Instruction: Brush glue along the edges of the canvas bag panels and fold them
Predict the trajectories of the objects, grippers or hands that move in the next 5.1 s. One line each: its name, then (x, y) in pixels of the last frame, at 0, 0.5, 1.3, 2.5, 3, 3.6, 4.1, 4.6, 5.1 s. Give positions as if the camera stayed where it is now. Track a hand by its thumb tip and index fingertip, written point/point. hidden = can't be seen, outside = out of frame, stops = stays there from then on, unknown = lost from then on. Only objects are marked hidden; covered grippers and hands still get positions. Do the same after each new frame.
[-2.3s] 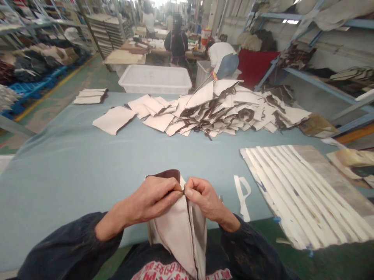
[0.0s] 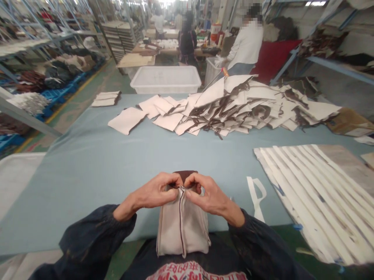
cream canvas pouch with brown lining: (182, 218) (181, 228) (179, 226) (183, 216) (183, 217) (187, 222) stops
left hand: (177, 194)/(179, 195) (182, 199)/(182, 197) (190, 189)/(180, 196) (181, 189)/(180, 194) (183, 186)/(183, 190) (183, 191)/(186, 197) stops
right hand: (186, 194)/(187, 190) (189, 196)/(193, 193) (188, 191)/(192, 191) (189, 190)/(191, 189) (188, 184)/(190, 188) (189, 189)/(194, 192) stops

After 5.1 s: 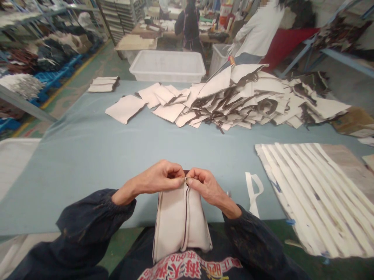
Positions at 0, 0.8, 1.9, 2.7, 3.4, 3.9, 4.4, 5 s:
left hand: (182, 183)/(178, 187) (188, 177)/(178, 181) (187, 182)/(178, 187) (177, 186)/(177, 191) (177, 190)/(185, 192) (176, 189)/(179, 189) (179, 181)/(178, 189) (179, 197)/(175, 203)
right hand: (184, 181)/(190, 185) (182, 180)/(189, 184) (186, 183)/(189, 187) (184, 186)/(186, 189) (188, 187)/(190, 192) (189, 189)/(189, 191) (190, 186)/(190, 189) (192, 198)/(186, 200)

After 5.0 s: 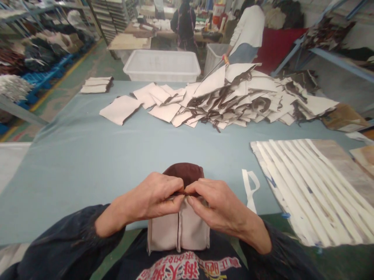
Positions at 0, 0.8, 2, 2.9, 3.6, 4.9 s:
cream canvas pouch with brown lining: (179, 212) (180, 229) (179, 207) (191, 205) (188, 207) (184, 213)
left hand: (177, 197)/(174, 203) (190, 204)/(182, 211) (176, 168)/(174, 184) (186, 179)/(183, 184) (188, 188)/(181, 195) (175, 200)/(167, 207)
right hand: (190, 197)/(185, 199) (181, 202)/(199, 206) (193, 169)/(195, 177) (195, 166)/(197, 174) (195, 174)/(196, 181) (182, 191)/(181, 198)

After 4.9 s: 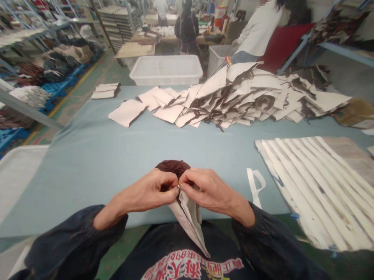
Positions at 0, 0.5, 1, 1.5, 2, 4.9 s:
cream canvas pouch with brown lining: (184, 204) (182, 199) (174, 193) (176, 192) (182, 196) hidden
left hand: (176, 192)/(168, 198) (179, 184)/(173, 191) (181, 180)/(183, 188) (181, 180)/(177, 189) (181, 174)/(174, 187) unknown
right hand: (183, 184)/(182, 190) (184, 172)/(181, 171) (184, 184)/(187, 187) (183, 184)/(188, 189) (182, 183)/(189, 187) (268, 168)/(266, 174)

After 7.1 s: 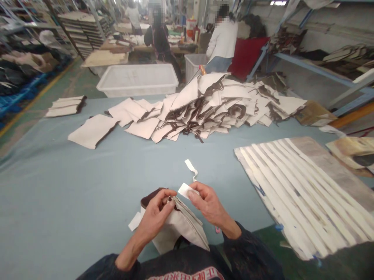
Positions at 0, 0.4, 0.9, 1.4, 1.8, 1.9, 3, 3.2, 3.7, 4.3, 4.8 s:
cream canvas pouch with brown lining: (174, 222) (170, 239) (153, 241) (148, 249) (149, 247) (149, 247) (141, 245) (141, 243) (143, 241) (143, 239) (145, 239)
wide white fabric strip: (186, 191) (186, 203) (167, 239) (165, 234) (162, 227) (162, 226) (159, 229) (159, 229) (158, 229) (156, 228) (156, 233)
left hand: (175, 200)/(176, 197) (171, 219)/(170, 209) (155, 234)/(153, 245) (152, 227)/(153, 239) (149, 227)/(156, 236) (149, 226)/(156, 234) (142, 232)/(149, 236) (142, 231)/(148, 236) (146, 230)/(151, 233) (149, 228)/(150, 232) (148, 228)/(148, 235)
right hand: (187, 191)/(185, 197) (184, 207)/(182, 209) (169, 244)/(167, 243) (162, 230)/(167, 236) (159, 228)/(166, 234) (159, 227)/(165, 233) (149, 226)/(157, 236) (149, 225)/(157, 232) (153, 222)/(158, 228) stops

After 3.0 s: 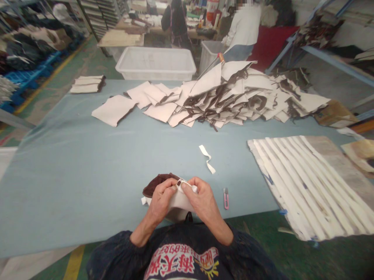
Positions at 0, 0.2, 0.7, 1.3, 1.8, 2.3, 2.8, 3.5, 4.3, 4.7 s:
cream canvas pouch with brown lining: (173, 198) (172, 197) (174, 196) (173, 195) (174, 195) (175, 197) (178, 206) (180, 206) (175, 204) (173, 199)
wide white fabric strip: (187, 189) (186, 189) (186, 189) (183, 189) (183, 192) (186, 201) (187, 214) (191, 211) (187, 206) (188, 199)
left hand: (176, 187)/(180, 192) (175, 187)/(179, 191) (178, 186)/(181, 190) (181, 185)/(179, 190) (178, 186)/(178, 191) (179, 190)/(178, 196) (177, 191)/(174, 194) (179, 190)/(181, 196) (178, 191)/(178, 192) (182, 181)/(178, 191)
right hand: (182, 183)/(187, 192) (181, 183)/(186, 190) (184, 181)/(186, 187) (183, 181)/(183, 187) (183, 182)/(184, 188) (181, 186)/(186, 194) (183, 183)/(186, 197) (182, 194)/(188, 198) (190, 200)/(193, 205) (191, 194)/(196, 198)

